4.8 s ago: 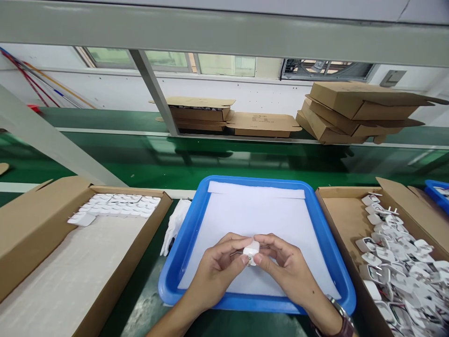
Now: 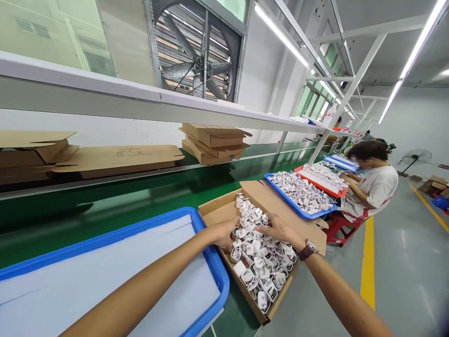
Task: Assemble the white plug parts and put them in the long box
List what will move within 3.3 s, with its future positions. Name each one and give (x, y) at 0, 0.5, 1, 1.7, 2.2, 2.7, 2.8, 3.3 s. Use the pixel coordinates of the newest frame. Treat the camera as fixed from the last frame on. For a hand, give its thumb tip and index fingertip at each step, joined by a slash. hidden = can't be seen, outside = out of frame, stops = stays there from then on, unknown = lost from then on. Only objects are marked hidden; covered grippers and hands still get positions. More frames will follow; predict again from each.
bunch of white plug parts: (249, 238) (249, 238) (249, 231) (247, 231) (244, 230) (247, 218) (244, 210) (60, 269)

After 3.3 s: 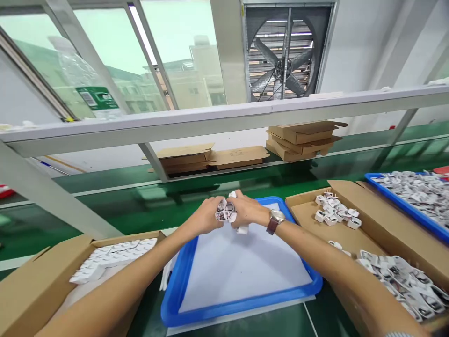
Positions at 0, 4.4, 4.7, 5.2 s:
bunch of white plug parts: (227, 211) (220, 226) stops
bunch of white plug parts: (336, 211) (254, 217) stops
single white plug part: hidden hidden (319, 200) (301, 206)
left hand: (221, 223)/(227, 206) (240, 221)/(251, 199) (262, 202)/(259, 186) (302, 237)/(306, 223)
right hand: (236, 227)/(229, 209) (303, 201)/(302, 192) (310, 202)/(309, 196) (318, 219)/(313, 210)

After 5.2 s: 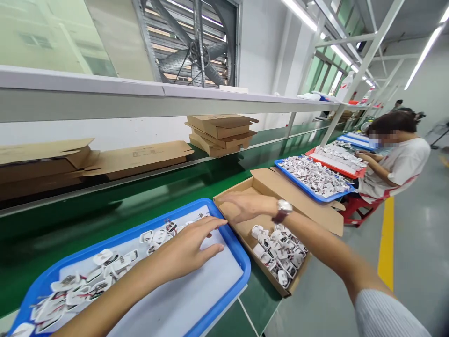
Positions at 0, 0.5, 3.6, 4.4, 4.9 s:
single white plug part: (227, 204) (205, 219) stops
bunch of white plug parts: (270, 241) (279, 238) (199, 259) stops
bunch of white plug parts: (279, 266) (279, 266) (282, 260) (273, 247) (268, 244)
left hand: (223, 245)/(228, 226) (264, 260)/(270, 219) (275, 268)/(280, 239) (267, 265)/(272, 220) unknown
right hand: (241, 215)/(237, 207) (294, 250)/(273, 220) (296, 278)/(278, 250) (286, 259)/(268, 225) (273, 250)/(258, 222)

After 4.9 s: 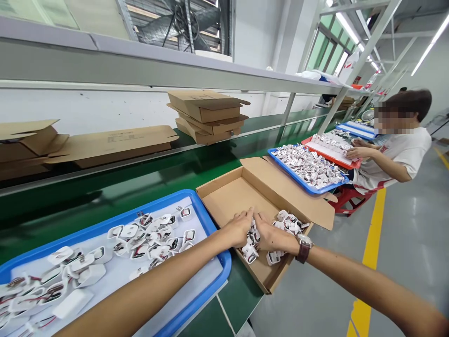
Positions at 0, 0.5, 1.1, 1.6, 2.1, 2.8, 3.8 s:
bunch of white plug parts: (252, 240) (219, 210) outside outside hidden hidden hidden
bunch of white plug parts: (288, 226) (288, 226) (288, 226) (288, 226) (281, 240) (275, 232) (226, 211)
right hand: (257, 247)/(243, 216) (224, 218)/(211, 196) outside (242, 236)/(236, 222) (293, 248)/(280, 221) (284, 247)/(270, 210) (233, 219)/(211, 196)

